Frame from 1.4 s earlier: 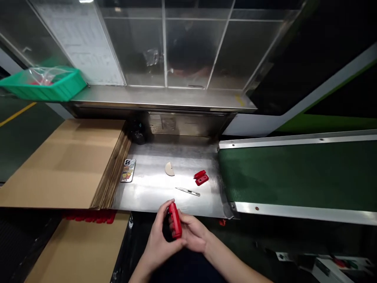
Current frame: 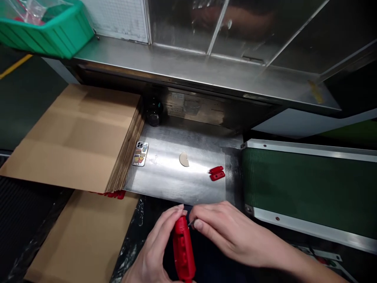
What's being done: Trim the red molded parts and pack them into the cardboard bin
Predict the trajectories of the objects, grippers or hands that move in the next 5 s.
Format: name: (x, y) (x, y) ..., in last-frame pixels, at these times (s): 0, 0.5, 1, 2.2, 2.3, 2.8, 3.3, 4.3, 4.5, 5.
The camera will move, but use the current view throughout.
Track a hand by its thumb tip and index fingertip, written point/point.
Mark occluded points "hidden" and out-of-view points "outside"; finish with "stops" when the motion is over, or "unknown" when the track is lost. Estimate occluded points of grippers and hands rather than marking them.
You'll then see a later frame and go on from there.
red molded plastic part: (183, 249) outside outside outside (178, 281) (190, 252) (192, 235) (157, 194) (150, 191) (145, 189)
slim metal trimming knife: (192, 223) (182, 256) (182, 278) (186, 257) (200, 251) (209, 234) (208, 176) (200, 184) stops
beige half-round pad: (184, 160) (184, 160) (184, 160) (184, 160) (184, 160) (184, 160) (184, 160) (182, 156) (175, 170) (164, 184)
left hand: (192, 276)/(178, 213) outside/(170, 241) outside/(174, 257) outside/(174, 241) outside/(176, 236) (196, 263)/(190, 215) (204, 256)/(188, 202) (146, 205)/(148, 180) (148, 199)/(140, 180) (153, 193)/(135, 180)
right hand: (195, 223)/(201, 233) (183, 259)/(193, 263) (183, 278)/(192, 280) (187, 260)/(196, 266) (188, 257)/(192, 253) (197, 231)/(194, 232) (202, 185)/(200, 176) (181, 163)/(185, 159) (174, 172)/(174, 174) (164, 193)/(166, 191)

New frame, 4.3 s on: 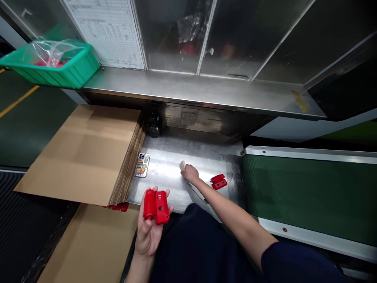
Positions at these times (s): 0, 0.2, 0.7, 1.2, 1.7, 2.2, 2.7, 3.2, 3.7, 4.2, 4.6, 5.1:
red molded plastic part: (156, 207) (148, 204) (144, 202) (143, 203) (141, 205) (143, 203) (145, 203) (143, 202) (141, 206) (156, 204) (170, 188) (167, 181)
beige half-round pad: (183, 166) (174, 182) (163, 197) (162, 199) (161, 201) (163, 200) (164, 196) (163, 201) (175, 181) (191, 173) stops
left hand: (146, 218)/(147, 193) (148, 211)/(141, 193) (153, 206)/(136, 193) (153, 207)/(136, 194) (152, 207)/(135, 195) (155, 207)/(136, 194) (154, 208)/(136, 194) (152, 207)/(135, 193) (140, 210)/(135, 194) (154, 213)/(151, 192) (154, 196)/(151, 195) (160, 215)/(161, 215)
right hand: (182, 173)/(186, 169) (173, 183)/(175, 185) (164, 205)/(165, 203) (163, 205)/(164, 203) (161, 205)/(163, 202) (164, 208)/(165, 205) (164, 208)/(166, 204) (163, 205)/(164, 202) (176, 188)/(179, 183) (175, 189)/(173, 196) (174, 185)/(170, 189) (207, 186)/(217, 176)

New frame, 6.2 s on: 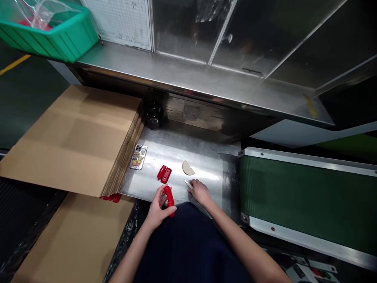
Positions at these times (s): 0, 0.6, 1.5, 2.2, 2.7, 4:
red molded plastic part: (169, 200) (174, 231) (180, 255) (181, 260) (181, 259) (173, 237)
slim metal trimming knife: (191, 187) (193, 200) (187, 232) (187, 234) (186, 235) (195, 189)
left hand: (175, 206)/(166, 186) (185, 267)/(174, 203) outside/(177, 219) outside/(179, 222) outside/(181, 222) (183, 278)/(170, 207)
right hand: (191, 190)/(191, 187) (195, 205)/(184, 205) (187, 233)/(196, 239) (188, 239)/(199, 244) (187, 240)/(200, 247) (194, 189)/(194, 192)

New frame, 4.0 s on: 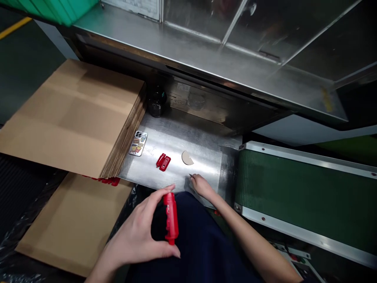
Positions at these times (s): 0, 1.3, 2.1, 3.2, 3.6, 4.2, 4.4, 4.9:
red molded plastic part: (171, 218) (141, 181) (142, 181) (136, 196) (129, 206) (148, 221) (157, 238) (187, 264)
beige half-round pad: (187, 158) (162, 180) (160, 181) (196, 158) stops
orange air blow gun: (216, 212) (216, 212) (216, 212) (216, 212) (216, 212) (227, 223) (240, 254) outside
left hand: (179, 254)/(170, 190) (152, 189)/(132, 172) (151, 186)/(134, 172) (117, 214)/(133, 183) (131, 223)/(132, 198) (160, 238)/(154, 216) (168, 248)/(166, 236) (194, 270)/(194, 269)
right hand: (192, 178)/(192, 181) (162, 187)/(164, 184) (162, 186)/(163, 183) (196, 160)/(203, 158) (204, 216)/(204, 224) (223, 219)/(223, 217) (234, 251)/(231, 242) outside

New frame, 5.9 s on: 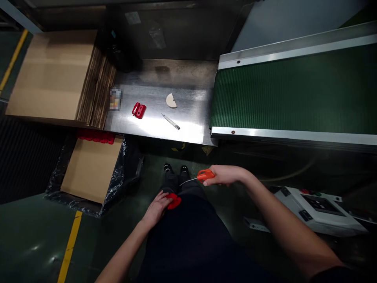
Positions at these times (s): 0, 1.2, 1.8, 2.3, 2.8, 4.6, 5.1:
red molded plastic part: (139, 111) (139, 111) (141, 113) (162, 171) (166, 192) (136, 160) (116, 147)
red molded plastic part: (173, 201) (123, 121) stops
orange air blow gun: (205, 175) (181, 157) (178, 144) (193, 179) (198, 215) (198, 145) (187, 142)
left hand: (170, 211)/(172, 199) (125, 119)/(119, 120) (143, 110)/(135, 109) (165, 171)/(165, 169) (168, 195)/(168, 194) (132, 156)/(133, 156) (112, 145)/(113, 146)
right hand: (203, 182)/(212, 183) (181, 164)/(186, 168) (178, 153)/(182, 157) (192, 187)/(200, 189) (195, 214)/(204, 212) (196, 142)/(199, 145) unknown

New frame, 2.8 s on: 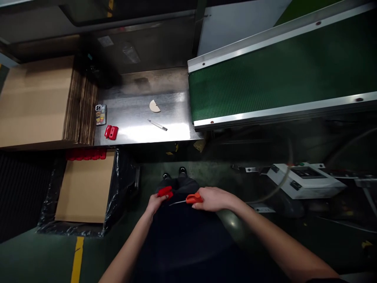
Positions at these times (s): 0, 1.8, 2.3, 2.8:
red molded plastic part: (166, 193) (130, 167) (108, 160) (113, 157)
orange air blow gun: (194, 199) (186, 141) (175, 140) hidden
left hand: (168, 194)/(168, 193) (125, 165)/(127, 164) (104, 159)/(106, 160) (109, 155)/(110, 157)
right hand: (193, 201)/(201, 198) (185, 140)/(188, 142) unknown

